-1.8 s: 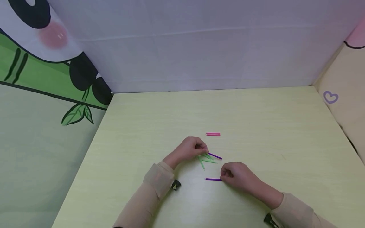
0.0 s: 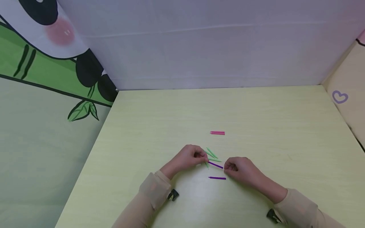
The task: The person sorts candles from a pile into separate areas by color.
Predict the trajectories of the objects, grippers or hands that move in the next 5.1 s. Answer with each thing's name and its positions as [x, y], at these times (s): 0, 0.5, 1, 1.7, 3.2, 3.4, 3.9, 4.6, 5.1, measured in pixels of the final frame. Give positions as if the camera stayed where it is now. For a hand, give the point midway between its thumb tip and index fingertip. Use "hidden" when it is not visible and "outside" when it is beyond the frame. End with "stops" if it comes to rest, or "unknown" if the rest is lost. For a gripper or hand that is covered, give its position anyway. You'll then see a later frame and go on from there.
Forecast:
purple candle: [216, 165] [216, 167] [216, 170] [217, 172] [217, 175] stops
left hand: [203, 160] [203, 163] [203, 166] [204, 167] [204, 172] stops
right hand: [220, 170] [219, 169] [219, 168] [219, 167] [218, 166] [217, 166] [217, 164] [216, 162] [215, 161]

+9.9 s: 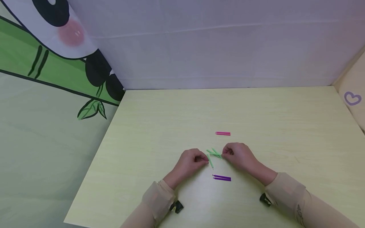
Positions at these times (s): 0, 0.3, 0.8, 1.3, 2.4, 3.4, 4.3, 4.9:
green candle: [216, 155] [214, 152] [211, 148] [209, 145] [203, 143] hidden [201, 144] [203, 142]
right hand: [217, 156] [215, 153] [211, 149] [209, 146] [203, 144] unknown

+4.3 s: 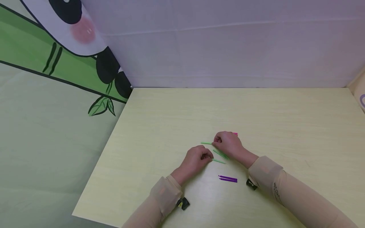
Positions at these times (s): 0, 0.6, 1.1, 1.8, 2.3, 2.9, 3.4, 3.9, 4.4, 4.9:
green candle: [218, 161] [218, 160] [224, 154] [228, 149] [221, 157] [216, 158] [216, 152] [216, 146] [213, 145] [208, 148]
left hand: [207, 159] [207, 159] [212, 153] [214, 148] [208, 155] [203, 156] [203, 150] [204, 145] [201, 144] [196, 146]
right hand: [209, 144] [210, 143] [219, 138] [227, 137] [224, 148] [223, 155] [226, 152] [229, 148] [228, 151] [224, 156]

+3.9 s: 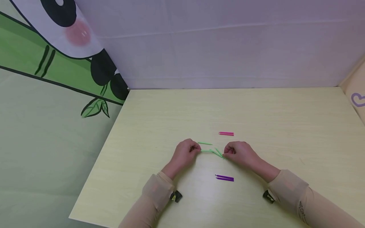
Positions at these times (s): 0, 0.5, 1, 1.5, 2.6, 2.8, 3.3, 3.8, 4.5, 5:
green candle: [206, 151] [203, 151] [198, 154] [200, 151] [204, 147] stops
green candle: [216, 154] [216, 154] [216, 154] [216, 154] [216, 154] [216, 154] [213, 158] stops
left hand: [194, 150] [191, 149] [187, 151] [188, 149] [192, 145] [191, 145] [189, 147] [188, 147] [191, 147] [192, 148]
right hand: [219, 155] [218, 157] [213, 163] [214, 162] [218, 158] [218, 158] [215, 162] stops

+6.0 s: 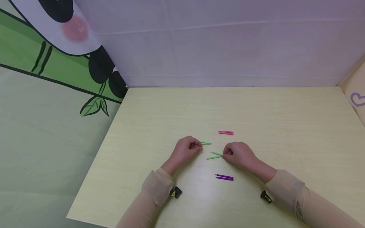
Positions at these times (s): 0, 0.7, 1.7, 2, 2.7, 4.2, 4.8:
green candle: [217, 154] [218, 153] [218, 152] [218, 151] [215, 149] [211, 143] [209, 142]
left hand: [196, 148] [198, 150] [200, 153] [201, 155] [202, 158] stops
right hand: [219, 156] [219, 155] [219, 153] [219, 152] [215, 150] [211, 146] [210, 144]

